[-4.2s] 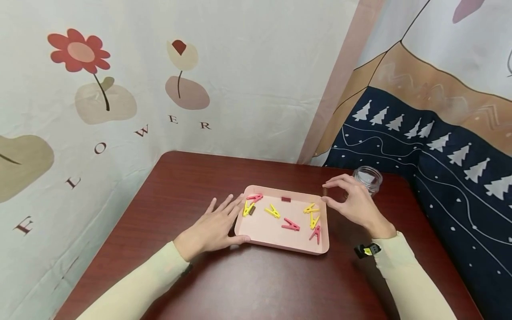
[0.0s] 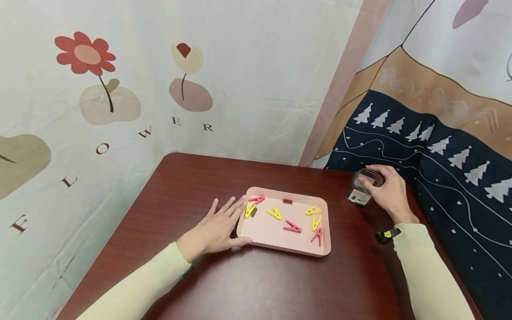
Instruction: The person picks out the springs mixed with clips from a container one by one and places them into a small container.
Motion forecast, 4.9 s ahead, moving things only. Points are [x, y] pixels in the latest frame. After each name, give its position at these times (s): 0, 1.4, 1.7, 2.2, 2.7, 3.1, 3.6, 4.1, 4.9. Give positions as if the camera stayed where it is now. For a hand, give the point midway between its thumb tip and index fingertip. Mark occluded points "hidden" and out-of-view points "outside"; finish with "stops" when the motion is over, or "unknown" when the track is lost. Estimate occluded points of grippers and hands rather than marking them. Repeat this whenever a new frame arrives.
right hand: [358, 173] [311, 186] [299, 193] [286, 200] [281, 204] [279, 207] [279, 208] [279, 208] [284, 200]

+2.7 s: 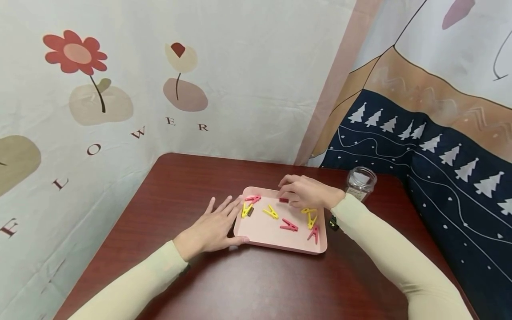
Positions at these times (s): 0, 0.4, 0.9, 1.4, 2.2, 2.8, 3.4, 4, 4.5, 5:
red spring: [284, 200] [284, 200] [285, 200] [285, 201] [289, 198] [293, 196] [304, 192] [316, 188] [328, 181] [342, 176]
right hand: [277, 204] [275, 206] [275, 207] [276, 207] [281, 200] [286, 198] [299, 194] [310, 190] [322, 182] [336, 178]

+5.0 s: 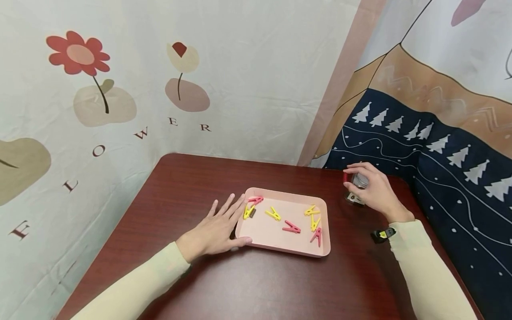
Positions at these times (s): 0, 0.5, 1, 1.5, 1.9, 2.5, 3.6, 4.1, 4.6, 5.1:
red spring: [346, 177] [361, 174] [369, 173] [370, 174] hidden hidden hidden hidden hidden hidden
right hand: [339, 179] [355, 174] [364, 174] [364, 175] [363, 172] [362, 173] [353, 176] [344, 177] [332, 179] [316, 182]

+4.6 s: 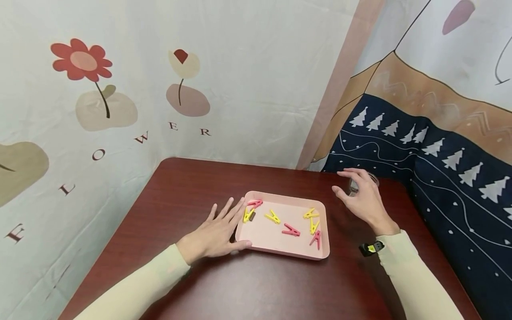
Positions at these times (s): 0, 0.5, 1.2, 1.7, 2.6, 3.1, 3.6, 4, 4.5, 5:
right hand: [331, 182] [315, 185] [289, 193] [271, 203] [250, 217] [247, 219] [246, 219] [247, 218] [248, 215] [252, 212]

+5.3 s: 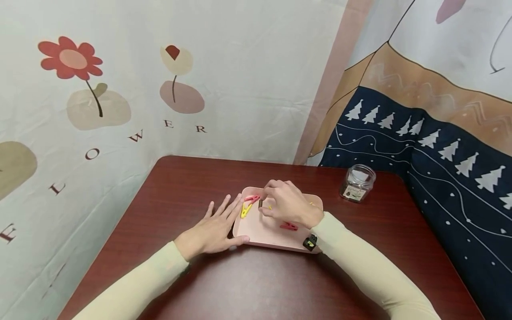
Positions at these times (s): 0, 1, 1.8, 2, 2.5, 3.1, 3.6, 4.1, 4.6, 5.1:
brown spring: [261, 204] [274, 198] [287, 194] [291, 193] [304, 188] [319, 183] [333, 178] [345, 173] [358, 169] [363, 170]
right hand: [254, 206] [268, 202] [280, 199] [285, 197] [298, 192] [314, 186] [328, 180] [341, 175] [352, 172] [359, 172]

